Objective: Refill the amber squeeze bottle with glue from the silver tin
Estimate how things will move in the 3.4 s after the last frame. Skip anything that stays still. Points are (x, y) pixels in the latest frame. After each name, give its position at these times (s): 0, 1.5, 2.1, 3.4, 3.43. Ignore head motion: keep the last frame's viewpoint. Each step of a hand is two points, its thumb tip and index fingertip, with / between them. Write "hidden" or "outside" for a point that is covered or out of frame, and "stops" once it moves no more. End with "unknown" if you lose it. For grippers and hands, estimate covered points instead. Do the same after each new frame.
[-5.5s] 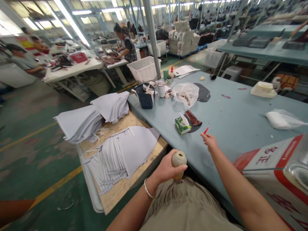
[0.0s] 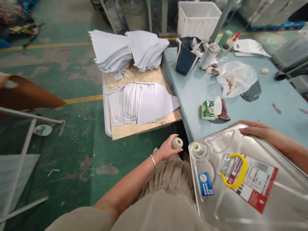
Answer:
amber squeeze bottle: (177, 144) (167, 148) (166, 148) stops
silver glue tin with yellow handle: hidden (216, 167) (213, 164) (208, 161) (208, 161)
left hand: (182, 151)/(179, 137) (173, 155)/(170, 143) (171, 155)/(169, 142) stops

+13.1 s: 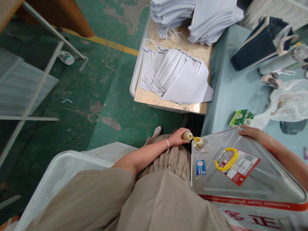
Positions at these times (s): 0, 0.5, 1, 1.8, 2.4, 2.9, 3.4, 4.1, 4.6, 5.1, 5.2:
silver glue tin with yellow handle: hidden (243, 177) (243, 175) (244, 174) (247, 178) (249, 181) (252, 183) (251, 181) stops

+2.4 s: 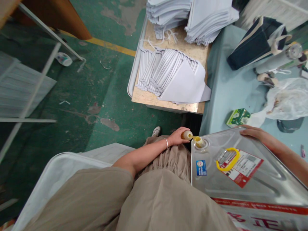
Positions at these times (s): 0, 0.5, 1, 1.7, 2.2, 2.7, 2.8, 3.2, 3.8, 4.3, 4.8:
silver glue tin with yellow handle: (242, 176) (244, 179) (247, 182) (246, 180) (245, 179) (246, 179) (246, 179) (246, 178) (246, 178) (250, 182) (256, 184)
left hand: (190, 143)/(191, 132) (190, 144)/(191, 132) (191, 145)/(191, 133) (191, 145)/(191, 133) (190, 144)/(191, 133) (191, 145)/(191, 132) (191, 145)/(191, 132) (191, 145)/(191, 133) (191, 145)/(191, 132) (193, 145)/(193, 133) (195, 146)/(194, 134)

